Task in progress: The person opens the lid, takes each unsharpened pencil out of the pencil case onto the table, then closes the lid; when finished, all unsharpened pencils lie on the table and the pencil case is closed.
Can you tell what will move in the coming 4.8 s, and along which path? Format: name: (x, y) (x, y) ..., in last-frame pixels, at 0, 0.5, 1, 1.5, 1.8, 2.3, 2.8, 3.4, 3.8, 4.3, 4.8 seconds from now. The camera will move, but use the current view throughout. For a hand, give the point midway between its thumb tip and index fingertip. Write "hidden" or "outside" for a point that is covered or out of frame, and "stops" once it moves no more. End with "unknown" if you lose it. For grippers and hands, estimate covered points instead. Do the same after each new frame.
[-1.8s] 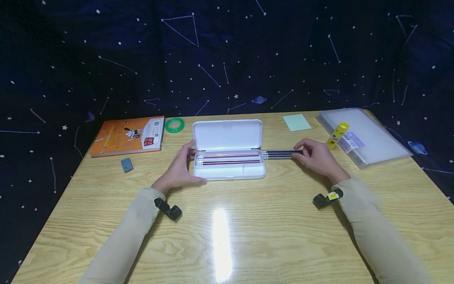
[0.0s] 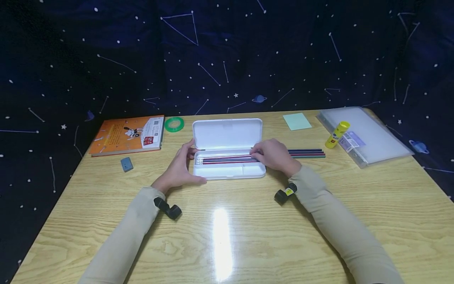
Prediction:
red pencil: (228, 158) (228, 158) (241, 154) (287, 152) (297, 157) stops
right hand: (256, 155) (256, 154) (277, 152) (318, 156) (329, 160) (326, 161) (325, 159) (319, 160) (303, 160) (265, 156) (257, 158)

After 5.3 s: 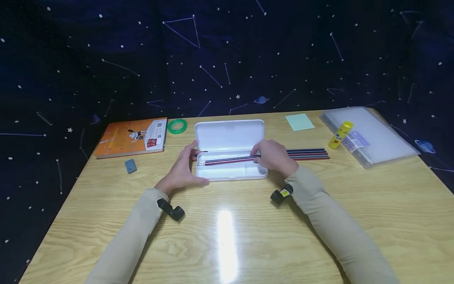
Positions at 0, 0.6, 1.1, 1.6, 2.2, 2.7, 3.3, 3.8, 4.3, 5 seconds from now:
dark blue pencil: (230, 159) (230, 159) (231, 157) (255, 150) (290, 149) (301, 164) stops
right hand: (257, 158) (259, 159) (260, 156) (283, 154) (320, 155) (333, 160) (327, 162) (327, 163) (316, 162) (286, 156)

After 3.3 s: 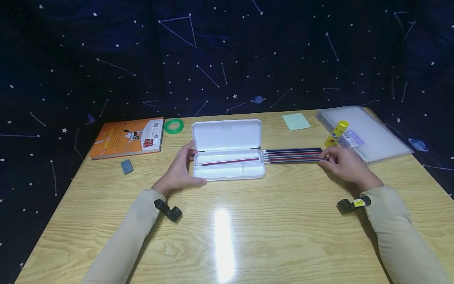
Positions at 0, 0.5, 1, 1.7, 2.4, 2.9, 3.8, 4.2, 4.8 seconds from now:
red pencil: (228, 162) (228, 162) (228, 162) (228, 162) (228, 162) (227, 161) (274, 156) (301, 159) (296, 165)
right hand: (324, 161) (323, 162) (313, 161) (283, 156) (255, 158) (255, 157) (305, 155) (334, 160) (328, 164)

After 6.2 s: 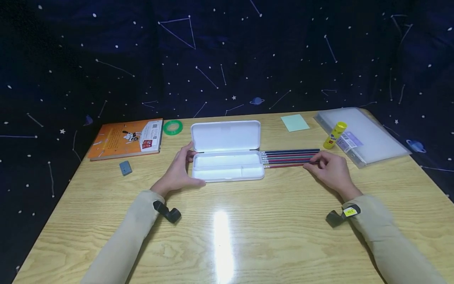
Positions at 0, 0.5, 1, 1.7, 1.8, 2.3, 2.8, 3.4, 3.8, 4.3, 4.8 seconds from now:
dark blue pencil: hidden hidden hidden hidden hidden (228, 165) (228, 164) (263, 149) (291, 155) (296, 167) (295, 168)
right hand: (312, 164) (283, 165) (257, 162) (255, 170) (255, 170) (256, 169) (255, 165) (287, 155) (310, 160) (322, 167) (322, 166)

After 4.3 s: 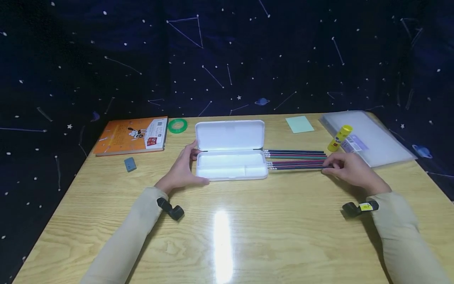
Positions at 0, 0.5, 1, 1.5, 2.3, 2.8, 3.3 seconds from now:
white plastic pencil case with hinged lid: (231, 151) (231, 151) (231, 151) (231, 151) (231, 151) (232, 154) (232, 163)
right hand: (327, 169) (326, 169) (324, 167) (315, 163) (265, 123) (267, 130) (269, 164)

